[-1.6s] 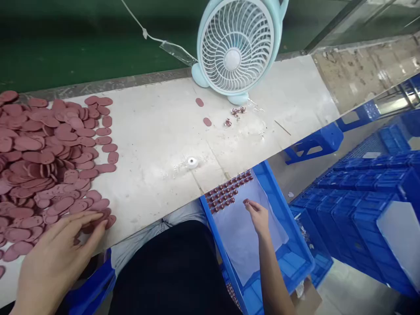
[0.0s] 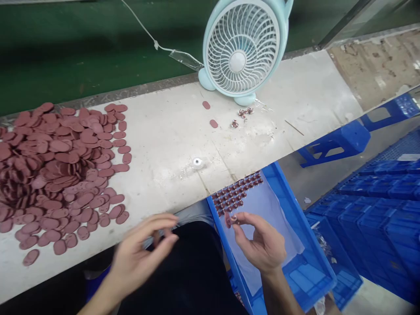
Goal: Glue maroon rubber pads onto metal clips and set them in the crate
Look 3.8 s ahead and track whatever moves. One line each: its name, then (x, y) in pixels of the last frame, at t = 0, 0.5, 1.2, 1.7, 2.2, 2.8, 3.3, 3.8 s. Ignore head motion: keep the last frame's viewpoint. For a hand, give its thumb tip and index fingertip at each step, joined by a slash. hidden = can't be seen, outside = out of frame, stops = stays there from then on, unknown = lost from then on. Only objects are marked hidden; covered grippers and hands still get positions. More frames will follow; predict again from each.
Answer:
metal clip with maroon rubber pad: (230, 220) (212, 235) (212, 234) (247, 213) (245, 204) (246, 201) (246, 202) (243, 204)
left hand: (172, 234)/(176, 225) (212, 250)/(215, 226) (209, 247)/(213, 225) (191, 241)/(194, 215) (159, 217)/(160, 211) (163, 213)/(165, 206) stops
right hand: (236, 226)/(240, 214) (218, 241)/(223, 224) (226, 240)/(224, 226) (250, 218)/(253, 212) (246, 203)/(248, 204) (245, 203)/(247, 202) (245, 202)/(248, 201) (240, 204)/(242, 204)

